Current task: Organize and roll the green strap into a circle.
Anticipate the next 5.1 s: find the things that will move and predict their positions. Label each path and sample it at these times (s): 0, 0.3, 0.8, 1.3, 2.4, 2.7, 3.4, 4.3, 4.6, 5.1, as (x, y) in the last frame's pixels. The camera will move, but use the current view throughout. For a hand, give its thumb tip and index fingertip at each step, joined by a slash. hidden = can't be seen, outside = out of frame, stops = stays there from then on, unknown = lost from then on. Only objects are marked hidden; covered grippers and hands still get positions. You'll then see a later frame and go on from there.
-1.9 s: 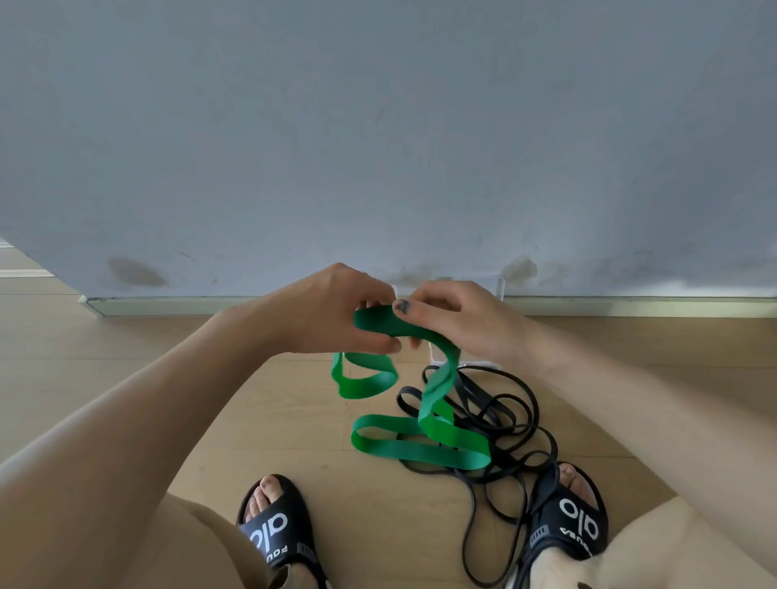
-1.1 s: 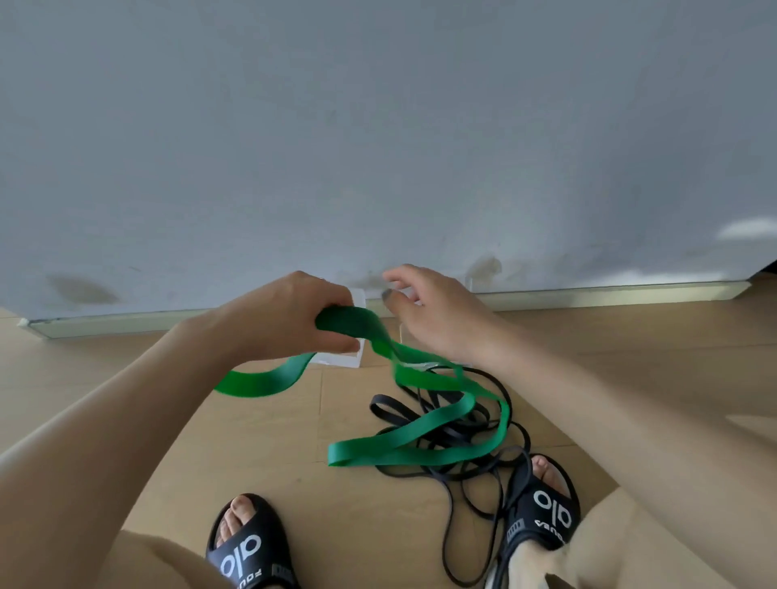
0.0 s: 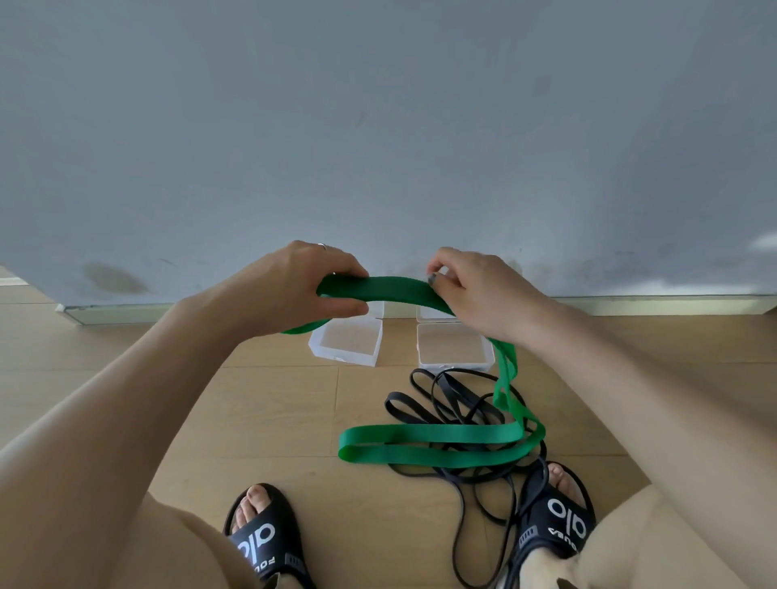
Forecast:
green resistance strap: (419, 296) (401, 363) (439, 319) (419, 311) (388, 288) (388, 276) (396, 259) (388, 251) (373, 269) (387, 255)
left hand: (366, 302)/(369, 284) (404, 326)/(405, 290) (362, 284)/(357, 262) (364, 245)/(384, 231) (406, 309)/(383, 278) (404, 286)/(395, 266) (402, 275)/(393, 244) (392, 267)/(383, 242) (386, 279)/(376, 256) (398, 272)/(391, 247)
right hand: (434, 272)/(432, 282) (367, 314)/(372, 284) (409, 254)/(393, 258) (389, 270)/(392, 283) (388, 270)/(410, 263) (394, 270)/(406, 260) (405, 247)/(420, 241) (399, 240)/(394, 240) (391, 263)/(404, 278) (378, 272)/(384, 275)

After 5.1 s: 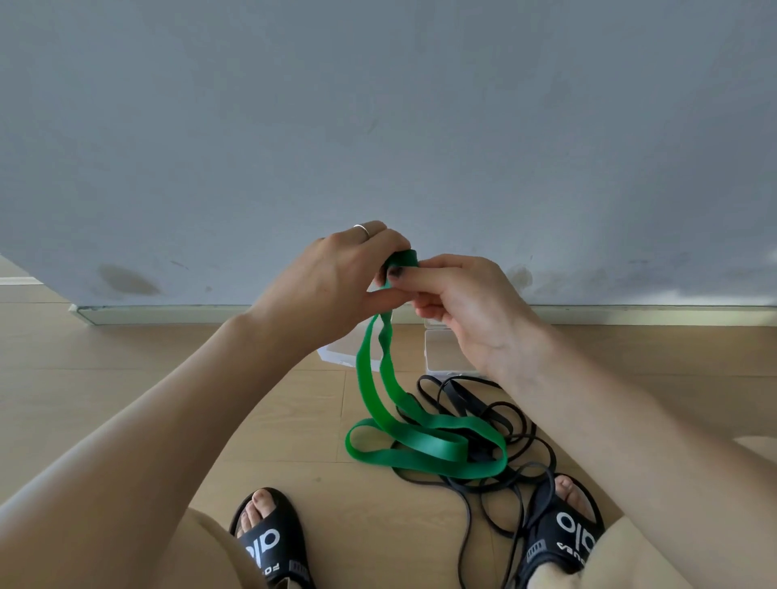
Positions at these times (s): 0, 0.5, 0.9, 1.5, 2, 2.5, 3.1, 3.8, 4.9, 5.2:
green resistance strap: (398, 264) (399, 261) (385, 267) (373, 345) (391, 269) (394, 272) (391, 261) (392, 300) (403, 304) (396, 292)
left hand: (409, 281)/(402, 256) (412, 278)/(398, 254) (402, 276)/(381, 263) (364, 305)/(367, 301) (408, 282)/(394, 256) (407, 290)/(398, 266) (406, 278)/(395, 264) (390, 275)/(388, 267) (387, 280)/(381, 309) (381, 288)/(375, 308)
right hand: (389, 281)/(395, 283) (399, 269)/(395, 270) (390, 277)/(406, 277) (397, 302)/(422, 316) (399, 269)/(390, 290) (404, 267)/(385, 270) (394, 249)/(373, 269) (395, 244)/(358, 288) (369, 317)/(405, 296) (401, 329)/(400, 307)

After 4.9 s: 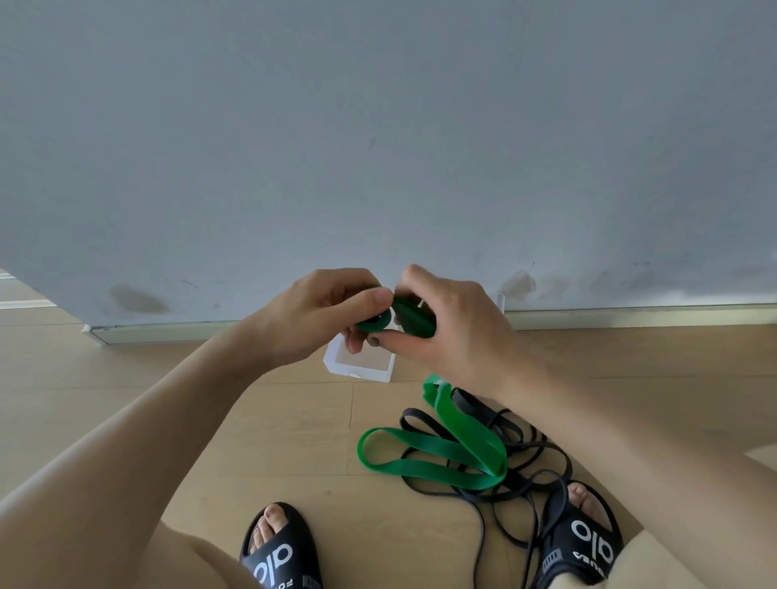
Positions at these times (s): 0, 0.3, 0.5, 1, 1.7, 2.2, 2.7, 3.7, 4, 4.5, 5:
green resistance strap: (407, 316) (399, 304) (390, 305) (386, 311) (384, 318) (384, 314) (388, 308) (381, 334) (382, 324) (381, 317) (388, 339)
left hand: (390, 293)/(385, 321) (385, 301)/(380, 321) (378, 306)/(371, 322) (384, 305)/(380, 304) (392, 343)/(398, 316) (391, 337)/(399, 312) (389, 321)/(391, 308) (399, 352)/(400, 329) (393, 327)/(395, 320) (387, 302)/(395, 294) (411, 342)/(404, 334)
right hand: (374, 330)/(408, 308) (405, 340)/(404, 319) (400, 327)/(398, 325) (385, 297)/(373, 322) (394, 325)/(414, 336) (392, 318)/(397, 335) (390, 322)/(407, 316) (377, 327)/(389, 342) (393, 303)/(401, 331) (399, 295)/(383, 326) (377, 316)/(396, 320)

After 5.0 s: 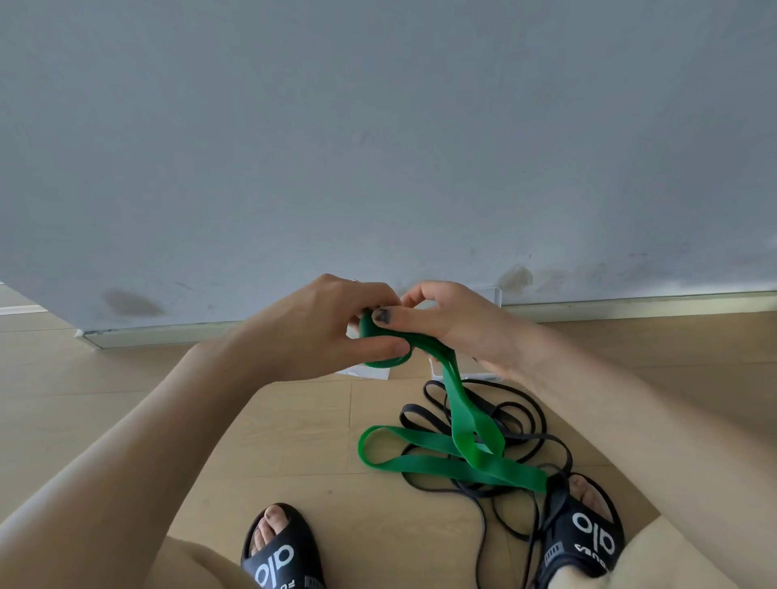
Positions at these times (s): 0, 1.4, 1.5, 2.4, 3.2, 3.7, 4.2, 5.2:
green resistance strap: (384, 338) (373, 324) (372, 335) (366, 320) (375, 341) (380, 335) (375, 336) (371, 354)
left hand: (407, 340)/(399, 332) (382, 350)/(388, 322) (400, 358)/(398, 333) (388, 329)/(386, 311) (395, 348)/(395, 329) (403, 322)/(403, 312) (401, 331)/(401, 322) (401, 360)/(395, 340)
right hand: (372, 315)/(392, 318) (376, 315)/(388, 326) (368, 332)/(382, 330) (389, 319)/(386, 311) (371, 323)/(386, 337) (385, 305)/(390, 334) (374, 309)/(378, 342) (361, 328)/(385, 337)

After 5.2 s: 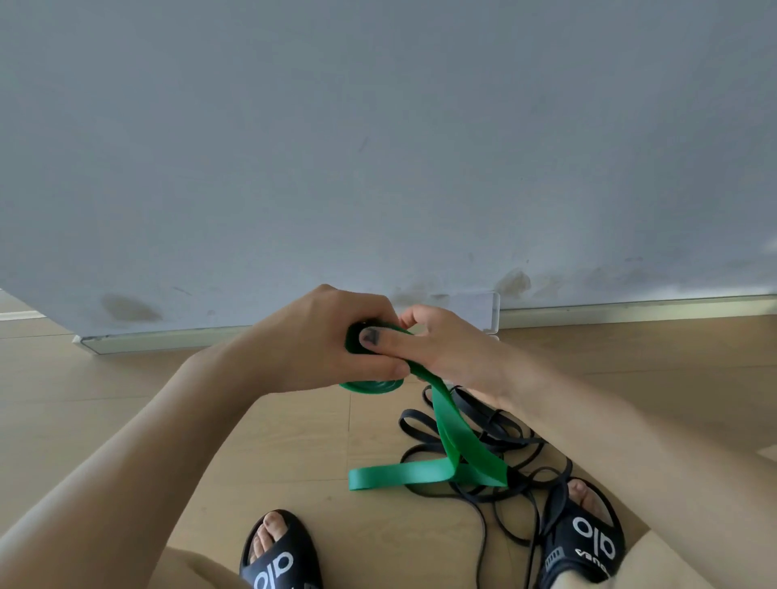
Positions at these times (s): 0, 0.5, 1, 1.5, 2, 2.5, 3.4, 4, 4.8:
green resistance strap: (371, 358) (360, 337) (358, 326) (369, 343) (345, 333) (355, 325) (371, 363) (361, 332) (384, 386)
left hand: (401, 364)/(396, 344) (377, 332)/(375, 325) (374, 306)/(376, 297) (397, 360)/(392, 336) (368, 309)/(369, 308) (371, 294)/(375, 291) (391, 341)/(380, 342) (365, 293)/(376, 301) (415, 389)/(389, 374)
right hand: (362, 333)/(385, 341) (390, 316)/(391, 307) (389, 313)/(371, 338) (375, 348)/(379, 344) (392, 344)/(391, 311) (386, 305)/(366, 324) (376, 328)/(382, 365) (388, 316)/(370, 341) (372, 375)/(377, 385)

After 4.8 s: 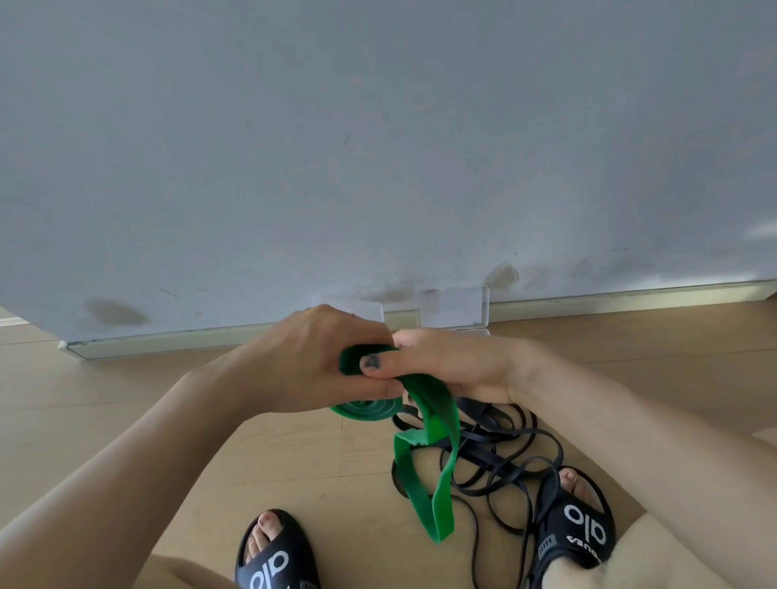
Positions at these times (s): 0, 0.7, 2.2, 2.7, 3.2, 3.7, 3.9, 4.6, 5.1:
green resistance strap: (370, 381) (346, 335) (359, 361) (366, 359) (346, 352) (354, 339) (359, 348) (361, 374) (361, 371)
left hand: (401, 383)/(376, 369) (356, 306)/(359, 307) (380, 367)/(375, 343) (381, 335)/(379, 328) (365, 326)/(365, 323) (365, 294)/(370, 300) (364, 312)/(374, 313) (378, 365)/(374, 344) (391, 351)/(382, 345)
right hand: (357, 370)/(365, 381) (372, 296)/(353, 337) (351, 337)/(359, 369) (368, 319)/(350, 348) (370, 316)/(381, 322) (373, 298)/(351, 333) (371, 317)/(355, 344) (358, 343)/(356, 375) (368, 332)/(361, 369)

